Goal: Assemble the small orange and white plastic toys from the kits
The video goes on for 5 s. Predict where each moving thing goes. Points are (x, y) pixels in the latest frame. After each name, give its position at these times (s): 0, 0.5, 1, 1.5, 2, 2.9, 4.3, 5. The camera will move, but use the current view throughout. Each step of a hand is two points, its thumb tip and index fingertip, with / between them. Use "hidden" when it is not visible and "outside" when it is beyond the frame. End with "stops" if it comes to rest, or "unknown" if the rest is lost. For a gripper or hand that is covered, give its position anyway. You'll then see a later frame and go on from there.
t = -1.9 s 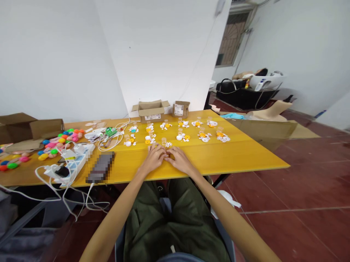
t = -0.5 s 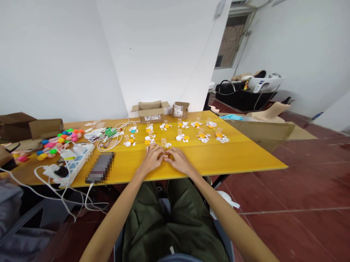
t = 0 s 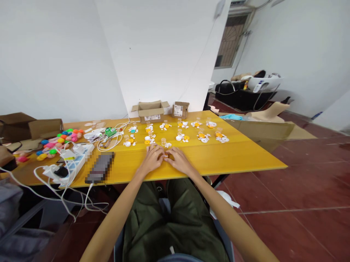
left hand: (162, 156)/(164, 158) (160, 153)/(163, 155) (147, 147)/(150, 146) (153, 151)/(155, 148) (154, 153)/(158, 149) (158, 153)/(162, 147) (162, 159)/(166, 156) (166, 159)/(167, 155)
right hand: (164, 158)/(163, 157) (164, 159)/(163, 156) (163, 159)/(163, 156) (164, 159)/(163, 156) (164, 159)/(163, 156) (168, 151)/(164, 150) (166, 156)/(164, 158) (166, 156)/(165, 158)

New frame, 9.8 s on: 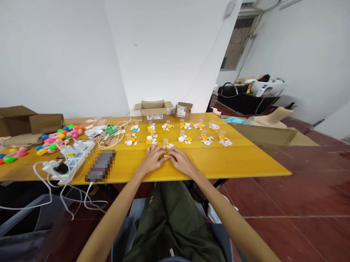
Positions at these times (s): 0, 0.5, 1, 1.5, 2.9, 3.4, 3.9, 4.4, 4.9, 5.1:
left hand: (168, 158)/(169, 156) (167, 158)/(169, 156) (167, 158)/(169, 156) (167, 158)/(170, 156) (167, 158)/(169, 154) (156, 157)/(160, 151) (155, 155)/(157, 153) (155, 155)/(159, 150) stops

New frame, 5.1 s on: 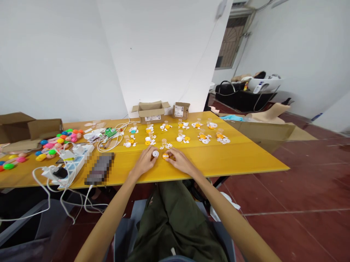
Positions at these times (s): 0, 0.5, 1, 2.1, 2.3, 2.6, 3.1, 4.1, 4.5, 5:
white round toy cap: (155, 154) (155, 153) (157, 152) (171, 148) (171, 149) (167, 151) (166, 154) stops
left hand: (155, 157)/(159, 151) (155, 157)/(158, 150) (156, 156)/(159, 150) (166, 160)/(165, 152) (166, 159)/(165, 155) stops
right hand: (165, 159)/(164, 157) (165, 159)/(164, 157) (164, 157)/(164, 155) (172, 146)/(170, 151) (171, 148)/(170, 152) (167, 152)/(166, 154) (165, 156)/(162, 155) stops

